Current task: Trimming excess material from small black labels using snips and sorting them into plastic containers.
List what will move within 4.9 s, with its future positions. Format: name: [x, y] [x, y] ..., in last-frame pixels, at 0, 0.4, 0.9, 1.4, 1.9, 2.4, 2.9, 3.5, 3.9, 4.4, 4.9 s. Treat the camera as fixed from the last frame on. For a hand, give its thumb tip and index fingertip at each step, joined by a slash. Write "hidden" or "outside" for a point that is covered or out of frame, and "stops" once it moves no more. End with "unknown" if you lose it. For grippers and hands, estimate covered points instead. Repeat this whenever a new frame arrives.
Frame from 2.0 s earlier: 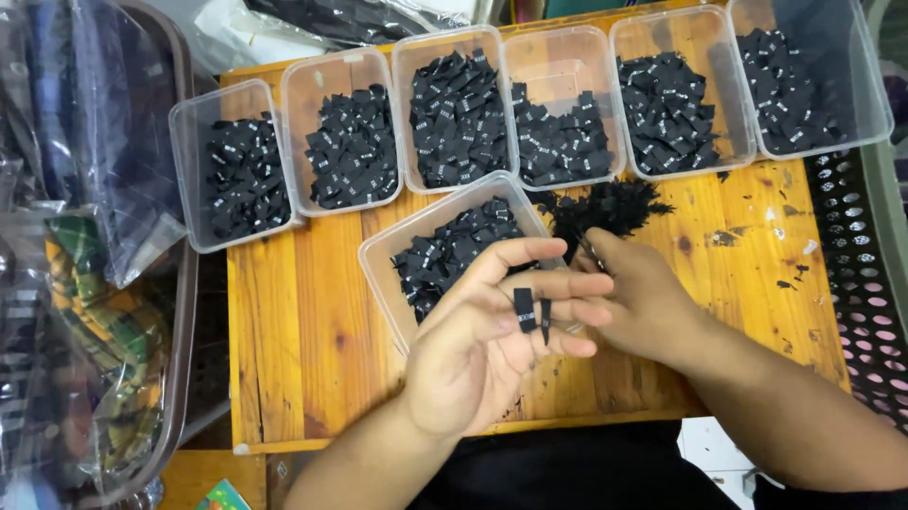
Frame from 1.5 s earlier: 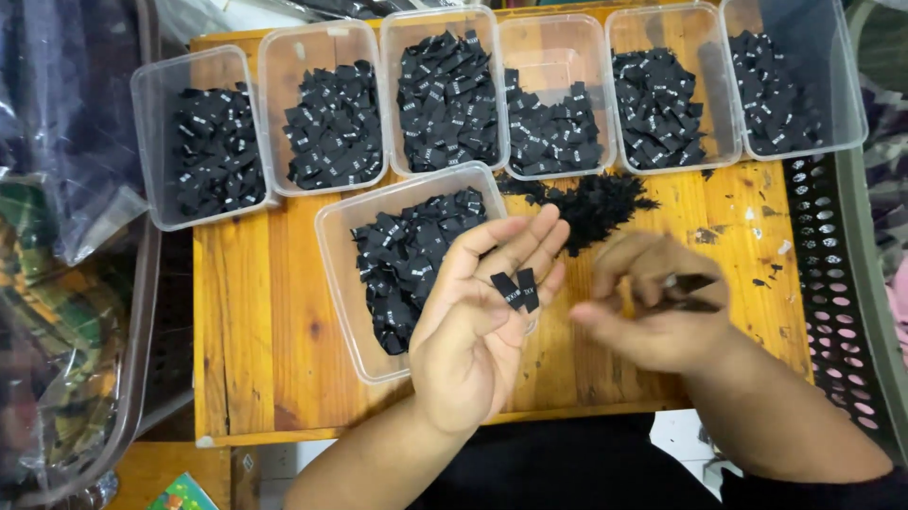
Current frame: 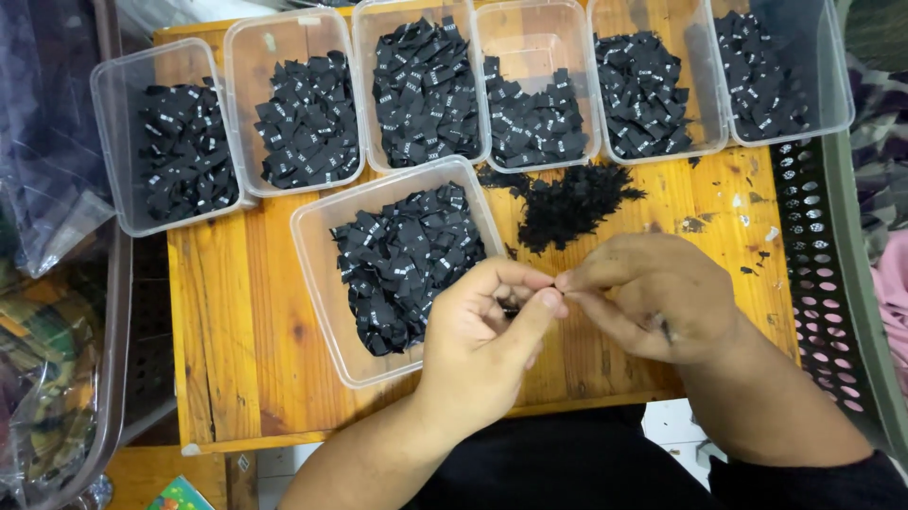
thread snips: [664, 329] [621, 272] [640, 278] [641, 273] [567, 293] [556, 303] [557, 303] [559, 303] [563, 301] [561, 297] [561, 290]
small black label: [556, 288] [547, 285] [562, 294] [565, 293] [532, 275] [536, 281] [541, 283] [546, 285] [553, 283] [552, 277] [543, 274]
small black label: [509, 307] [487, 308] [499, 321] [501, 328] [481, 322] [482, 325] hidden hidden hidden hidden hidden
left hand: [554, 293]/[553, 292] [536, 287]/[547, 274] [559, 295]/[558, 277] [561, 299]/[561, 290] [523, 284]/[525, 278] [526, 287]/[529, 284] [531, 291]/[533, 288] [537, 291]/[539, 291] [544, 290]/[546, 290] [544, 282]/[546, 285] [537, 284]/[541, 280]
right hand: [578, 292]/[629, 320] [618, 291]/[593, 293] [573, 298]/[572, 297] [575, 295]/[577, 294] [584, 309]/[552, 324] [565, 320]/[564, 343] [567, 320]/[555, 333] [567, 320]/[557, 338] [573, 318]/[570, 340] [571, 311]/[573, 337] [572, 307]/[565, 334]

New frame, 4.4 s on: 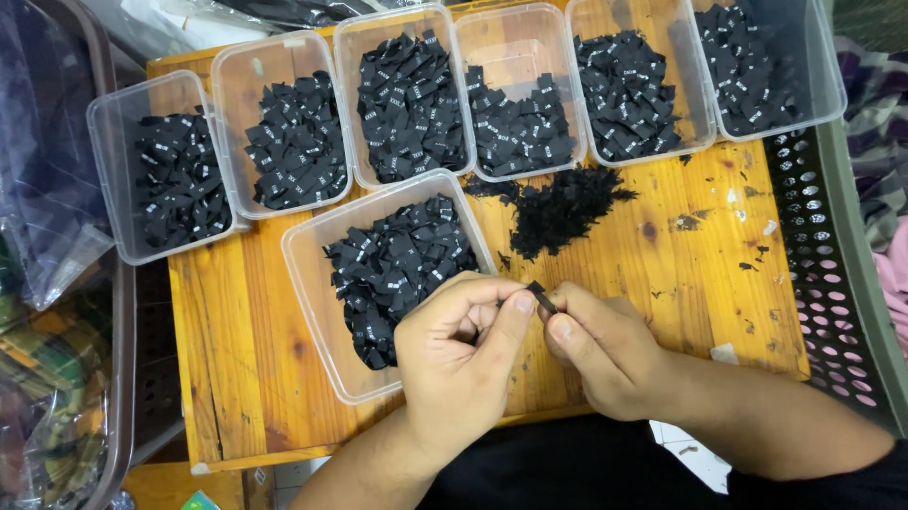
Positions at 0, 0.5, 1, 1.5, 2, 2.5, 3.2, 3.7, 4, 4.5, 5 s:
thread snips: [548, 306] [547, 299] [613, 276] [630, 267] [619, 269] [616, 263] [607, 306] [591, 327] [590, 320] [595, 318] [640, 298]
small black label: [533, 289] [525, 286] [547, 305] [560, 286] [535, 302] [252, 174] hidden hidden hidden hidden hidden
small black label: hidden hidden hidden hidden hidden hidden [454, 369] hidden hidden hidden [563, 301]
left hand: [525, 294]/[528, 297] [519, 296]/[524, 292] [542, 318]/[542, 272] [538, 319]/[542, 281] [515, 313]/[519, 310] [272, 175]/[269, 163] [456, 419]/[499, 345] outside/[597, 413] outside/[598, 397] [585, 501]/[613, 362] [547, 320]/[554, 311]
right hand: [557, 321]/[562, 346] [557, 317]/[554, 343] [582, 302]/[564, 295] [581, 278]/[576, 290] [600, 293]/[568, 270] [600, 283]/[564, 261] [549, 323]/[547, 301] [533, 364]/[565, 354] [540, 361]/[580, 358] [539, 347]/[578, 347] [568, 306]/[577, 297]

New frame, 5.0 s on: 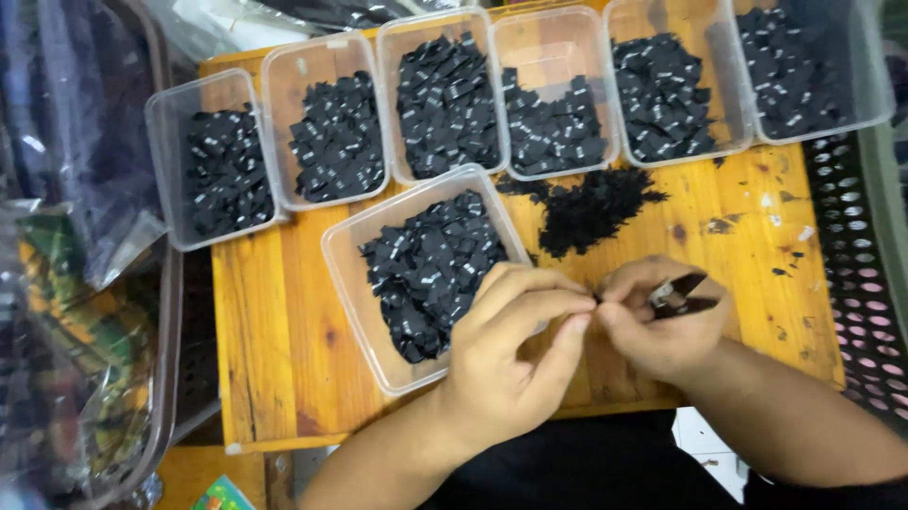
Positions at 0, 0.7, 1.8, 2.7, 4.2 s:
thread snips: [672, 299] [648, 337] [654, 298] [569, 298] [573, 295]
small black label: [596, 299] [578, 301] [581, 302] [547, 285] [556, 287]
left hand: [583, 314]/[590, 306] [565, 307]/[569, 302] [578, 310]/[578, 304] [539, 291]/[542, 288] [546, 291]/[549, 291]
right hand: [598, 305]/[608, 297] [565, 329]/[572, 317] [593, 309]/[591, 297] [577, 314]/[568, 321] [579, 309]/[578, 324]

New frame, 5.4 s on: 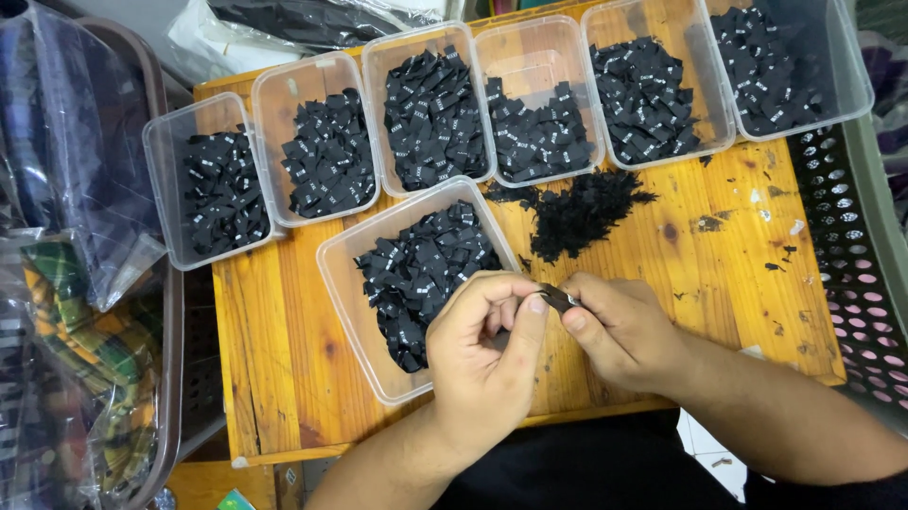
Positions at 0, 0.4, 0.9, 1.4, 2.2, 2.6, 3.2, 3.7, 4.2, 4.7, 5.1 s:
thread snips: [563, 300] [563, 300] [561, 299] [559, 300] [563, 298] [560, 300] [596, 291] [621, 288] [614, 286] [607, 299] [613, 282]
small black label: [542, 292] [541, 292] [541, 291] [541, 289] [541, 290] [541, 290] [547, 293] [564, 301] [557, 305] [548, 297] [552, 298]
left hand: [534, 295]/[539, 298] [534, 297]/[539, 296] [535, 295]/[537, 295] [536, 297]/[537, 296] [533, 297]/[536, 299] [534, 295]/[539, 298] [541, 298]/[552, 288] [557, 311]/[557, 296] [545, 303]/[541, 281] [543, 300]/[518, 248] [544, 302]/[503, 225]
right hand: [569, 317]/[560, 317] [567, 316]/[554, 315] [566, 314]/[561, 321] [565, 315]/[563, 320] [568, 312]/[565, 325] [566, 312]/[560, 318] [595, 314]/[569, 305] [576, 303]/[568, 295] [568, 305]/[565, 303] [556, 318]/[558, 300] [572, 299]/[566, 292]

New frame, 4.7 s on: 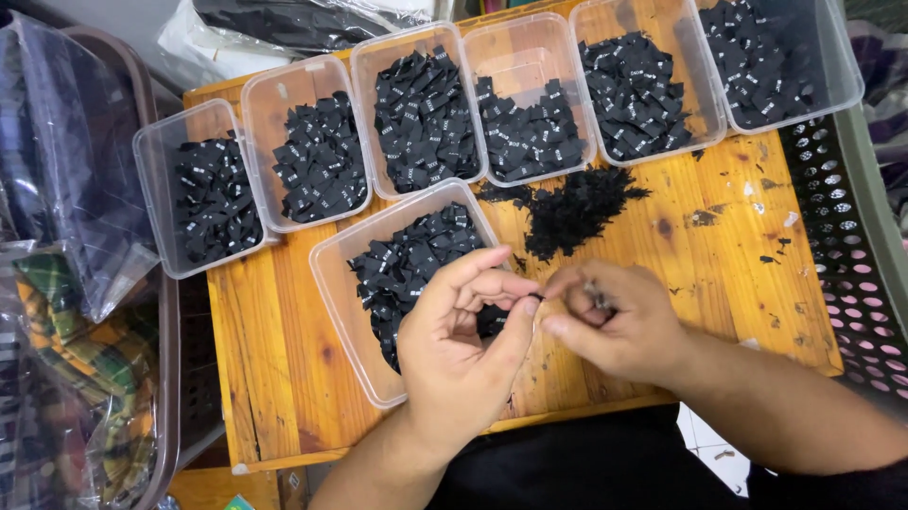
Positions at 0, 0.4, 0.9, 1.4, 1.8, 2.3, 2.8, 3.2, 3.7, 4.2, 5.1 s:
thread snips: [597, 297] [604, 280] [609, 279] [613, 272] [618, 277] [584, 280] [557, 294] stops
small black label: [536, 297] [542, 298] [550, 302] [552, 308] [549, 300] [527, 286] [520, 288] [520, 288] [532, 296] stops
left hand: [532, 300]/[505, 249] [533, 303]/[489, 227] [539, 307]/[508, 236] [538, 319]/[522, 252] [548, 307]/[546, 286] [528, 297]/[524, 289] [518, 297]/[521, 288] [518, 295]/[519, 288] [524, 301]/[528, 293] [524, 301]/[528, 296] [524, 303]/[526, 303]
right hand: [548, 318]/[549, 299] [563, 297]/[557, 291] [562, 298]/[564, 298] [569, 301]/[560, 299] [569, 299]/[562, 297] [594, 294]/[557, 292] [563, 308]/[558, 314] [562, 312]/[561, 317] stops

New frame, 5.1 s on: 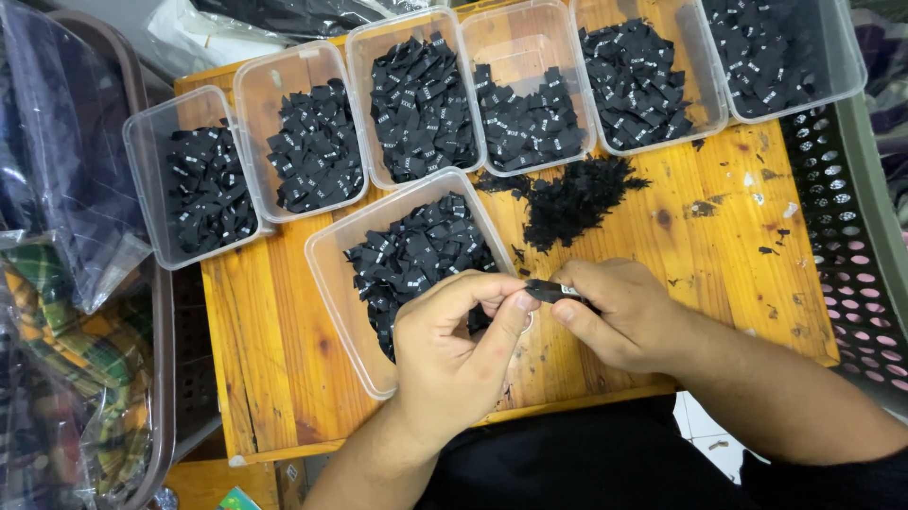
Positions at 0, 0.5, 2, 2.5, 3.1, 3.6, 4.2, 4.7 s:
thread snips: [560, 292] [559, 294] [556, 287] [552, 286] [554, 289] [555, 289] [590, 245] [573, 246]
small black label: [533, 290] [534, 294] [531, 286] [531, 285] [530, 287] [531, 289] [536, 268] [509, 292]
left hand: [525, 294]/[528, 293] [528, 296]/[531, 298] [523, 291]/[527, 282] [523, 290]/[527, 283] [524, 291]/[526, 288] [522, 292]/[527, 288] [497, 291]/[528, 255] [503, 300]/[507, 287]
right hand: [558, 307]/[564, 308] [557, 308]/[557, 306] [561, 302]/[553, 304] [558, 300]/[549, 300] [556, 304]/[550, 301] [561, 304]/[550, 304] [603, 261]/[583, 285] [559, 262]/[575, 223]

